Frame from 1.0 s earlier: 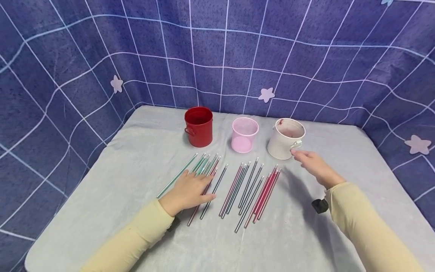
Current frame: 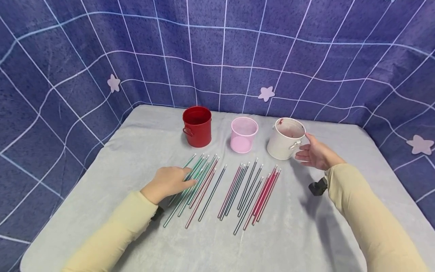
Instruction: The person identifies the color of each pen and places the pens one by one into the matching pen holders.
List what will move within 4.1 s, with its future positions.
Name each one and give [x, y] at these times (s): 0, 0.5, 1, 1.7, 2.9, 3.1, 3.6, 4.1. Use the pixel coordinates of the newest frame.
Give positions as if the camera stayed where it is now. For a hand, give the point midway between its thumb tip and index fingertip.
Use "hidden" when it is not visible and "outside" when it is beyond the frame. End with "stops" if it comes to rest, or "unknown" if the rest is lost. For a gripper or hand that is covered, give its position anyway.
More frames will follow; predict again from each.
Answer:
green pencil: [190, 174] [190, 174] [190, 174] [186, 177] [180, 148] [179, 129] [163, 98] [173, 94]
left hand: [188, 177] [186, 178] [182, 175] [182, 176] [173, 146] [171, 133] [161, 105] [172, 99]

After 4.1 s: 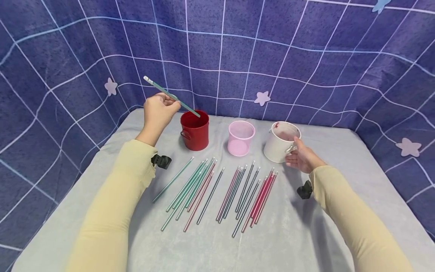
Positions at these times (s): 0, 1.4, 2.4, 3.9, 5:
green pencil: [172, 97] [184, 115] [186, 118] stops
left hand: [171, 103] [179, 120] [182, 124] [180, 138] [173, 174]

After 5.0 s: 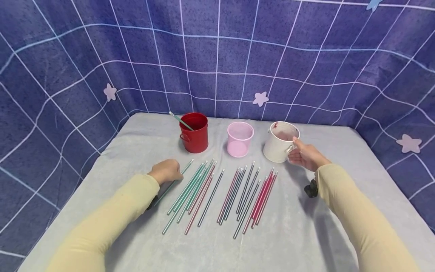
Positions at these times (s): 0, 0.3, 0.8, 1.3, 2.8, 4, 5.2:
green pencil: [173, 182] [173, 183] [181, 155] [180, 128] [166, 99] [181, 119] [179, 126]
left hand: [172, 177] [172, 179] [176, 151] [173, 126] [161, 99] [174, 120] [177, 129]

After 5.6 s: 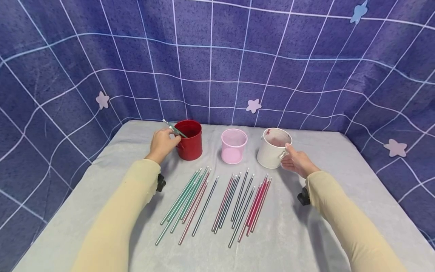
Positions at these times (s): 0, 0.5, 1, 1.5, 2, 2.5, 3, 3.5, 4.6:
green pencil: [179, 196] [179, 196] [179, 196] [178, 197] [176, 198] [175, 198] [178, 186] [179, 176] [174, 133]
left hand: [172, 137] [169, 136] [178, 180] [180, 184] [179, 186] [179, 186] [179, 173] [180, 162] [166, 125]

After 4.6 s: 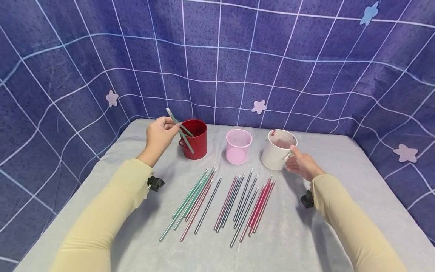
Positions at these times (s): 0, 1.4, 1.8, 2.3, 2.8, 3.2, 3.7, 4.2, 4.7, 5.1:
green pencil: [180, 131] [169, 123] [173, 124] [176, 126] [176, 127] [179, 129] [180, 131] [181, 133] stops
left hand: [173, 124] [158, 118] [163, 120] [169, 123] [171, 125] [173, 129] [178, 134] [180, 136] [176, 140] [187, 170]

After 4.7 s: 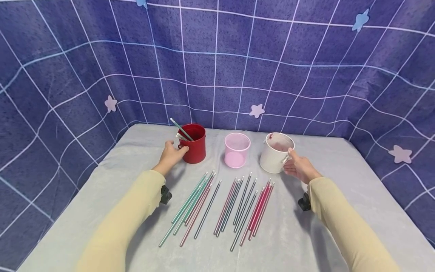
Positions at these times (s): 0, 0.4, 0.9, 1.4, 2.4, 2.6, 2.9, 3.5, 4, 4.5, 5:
green pencil: [190, 197] [190, 197] [190, 197] [190, 197] [191, 197] [191, 197] [191, 195] [191, 190] [194, 176] [191, 158] [166, 119]
left hand: [174, 144] [186, 173] [187, 189] [188, 191] [190, 193] [190, 193] [189, 192] [189, 184] [191, 170] [189, 154] [164, 118]

